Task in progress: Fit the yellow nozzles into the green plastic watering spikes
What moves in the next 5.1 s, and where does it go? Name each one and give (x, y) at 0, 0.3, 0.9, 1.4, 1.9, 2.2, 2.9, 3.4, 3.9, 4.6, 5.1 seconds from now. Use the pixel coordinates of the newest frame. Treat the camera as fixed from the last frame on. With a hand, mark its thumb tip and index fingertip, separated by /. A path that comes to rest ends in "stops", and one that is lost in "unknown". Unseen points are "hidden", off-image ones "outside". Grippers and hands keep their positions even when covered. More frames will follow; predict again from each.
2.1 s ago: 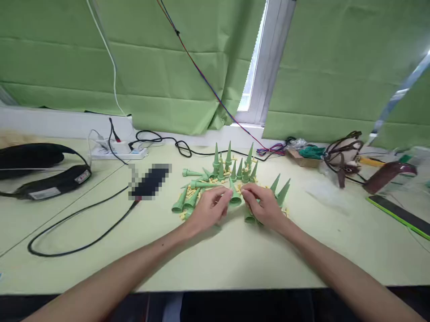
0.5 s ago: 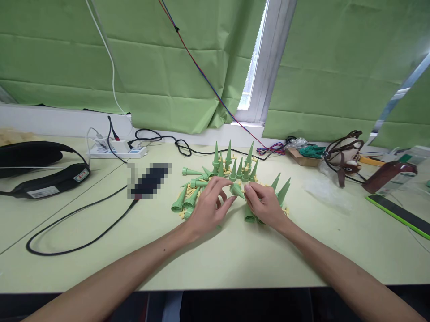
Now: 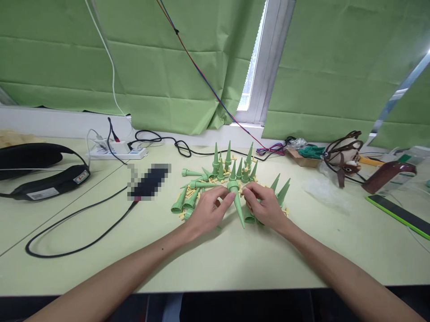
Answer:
green plastic watering spike: (237, 201) (237, 201) (235, 196) (236, 196) (234, 193) (233, 196) (234, 194) (239, 204) (239, 196) (236, 199) (237, 202)
left hand: (234, 193)/(227, 207) (237, 196)/(230, 203) (232, 199)/(239, 194) (229, 200)/(239, 191) (230, 187)/(228, 201) (233, 191)/(232, 203) (236, 199)/(232, 202) (233, 206)/(244, 200) (232, 191)/(229, 201) (238, 202)/(230, 201) (232, 202)/(237, 202)
right hand: (244, 190)/(246, 200) (244, 190)/(245, 199) (244, 191)/(251, 205) (244, 190)/(252, 204) (244, 190)/(246, 200) (241, 192)/(242, 201) (242, 193)/(253, 206) (241, 192)/(253, 210) (246, 185)/(250, 199) (243, 190)/(250, 206) (242, 190)/(253, 211)

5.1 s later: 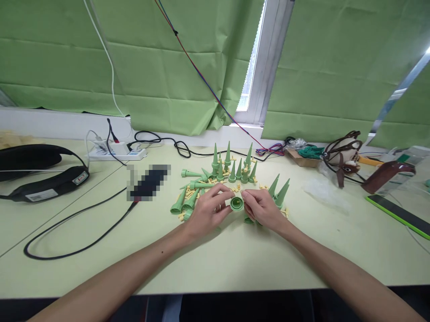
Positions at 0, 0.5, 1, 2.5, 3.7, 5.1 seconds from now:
green plastic watering spike: (236, 203) (235, 192) (233, 196) (235, 197) (236, 199) (232, 193)
left hand: (231, 203)/(236, 202) (228, 196)/(229, 199) (234, 194)/(227, 205) (237, 202)/(227, 214) (234, 204)/(239, 203) (232, 194)/(228, 205)
right hand: (242, 191)/(253, 212) (243, 188)/(249, 204) (241, 191)/(245, 204) (241, 194)/(252, 208) (241, 193)/(252, 207) (236, 199)/(247, 208)

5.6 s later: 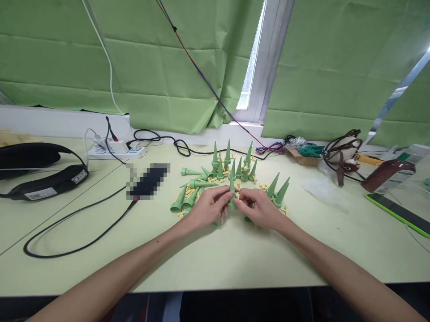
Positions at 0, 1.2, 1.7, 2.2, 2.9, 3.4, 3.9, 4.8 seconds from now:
green plastic watering spike: (232, 195) (233, 194) (233, 194) (233, 194) (227, 191) (225, 205) stops
small yellow nozzle: (234, 200) (234, 205) (234, 205) (234, 205) (233, 197) (231, 197) (230, 198) (235, 190)
left hand: (235, 193)/(230, 205) (235, 192)/(232, 209) (234, 191)/(233, 209) (234, 191)/(233, 209) (231, 188)/(229, 183) (228, 196)/(230, 199) (227, 196)/(223, 207) (233, 204)/(231, 203)
right hand: (236, 201)/(248, 208) (230, 206)/(239, 211) (230, 207)/(239, 211) (229, 207)/(240, 211) (236, 196)/(250, 206) (235, 198)/(248, 210) (234, 200)/(247, 211) (240, 192)/(245, 202)

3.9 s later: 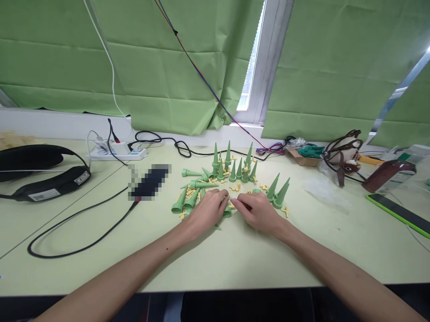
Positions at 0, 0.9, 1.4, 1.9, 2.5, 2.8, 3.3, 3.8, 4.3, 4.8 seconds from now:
small yellow nozzle: (231, 199) (236, 191) (237, 185) hidden hidden hidden hidden hidden hidden hidden
small yellow nozzle: hidden hidden hidden hidden hidden (236, 181) (233, 195) (231, 197) stops
left hand: (228, 197)/(224, 208) (234, 204)/(232, 204) (234, 203)/(234, 208) (233, 203)/(234, 210) (233, 203)/(234, 209) (232, 203)/(233, 208) (232, 201)/(233, 205) (232, 203)/(230, 206) (233, 205)/(237, 201) (231, 202)/(231, 205)
right hand: (235, 201)/(248, 211) (240, 193)/(246, 203) (239, 187)/(238, 190) (242, 184)/(240, 188) (247, 186)/(243, 190) (247, 186)/(242, 189) (239, 197)/(237, 202) (235, 200)/(231, 199) (235, 200)/(233, 186) (235, 202)/(231, 192)

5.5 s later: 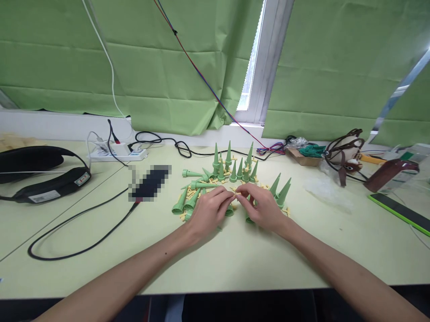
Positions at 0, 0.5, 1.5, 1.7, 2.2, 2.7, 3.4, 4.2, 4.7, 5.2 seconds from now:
green plastic watering spike: (228, 210) (228, 210) (227, 203) (227, 198) (226, 188) (220, 187) (220, 187) (221, 189) stops
small yellow nozzle: (235, 194) (239, 189) (238, 190) (239, 189) (241, 186) (240, 186) (237, 190) (233, 194) stops
left hand: (231, 197)/(235, 201) (236, 203)/(229, 208) (234, 207)/(235, 203) (234, 201)/(235, 196) (229, 187)/(225, 183) (229, 183)/(224, 188) (229, 184)/(226, 194) (231, 188)/(228, 198) (234, 188)/(229, 198) (235, 189)/(227, 198)
right hand: (239, 197)/(236, 196) (243, 190)/(242, 194) (241, 191)/(239, 195) (242, 190)/(240, 192) (244, 188)/(241, 187) (244, 188)/(241, 188) (241, 191)/(239, 192) (237, 196)/(235, 195) (235, 199)/(233, 198) (236, 198)/(232, 198)

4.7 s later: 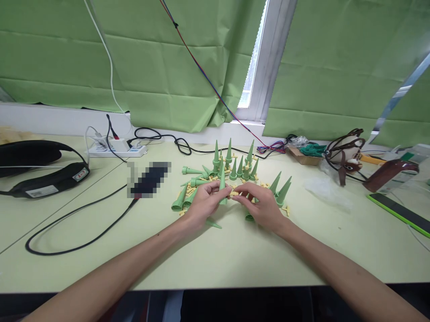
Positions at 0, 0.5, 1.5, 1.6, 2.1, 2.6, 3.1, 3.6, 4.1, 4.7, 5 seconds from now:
right hand: (235, 197)/(233, 195) (236, 196)/(232, 195) (239, 194)/(243, 207) (239, 193)/(241, 205) (237, 198)/(233, 196) (239, 194)/(243, 207) (237, 197)/(234, 197) (238, 193)/(241, 207) (237, 196)/(235, 198) stops

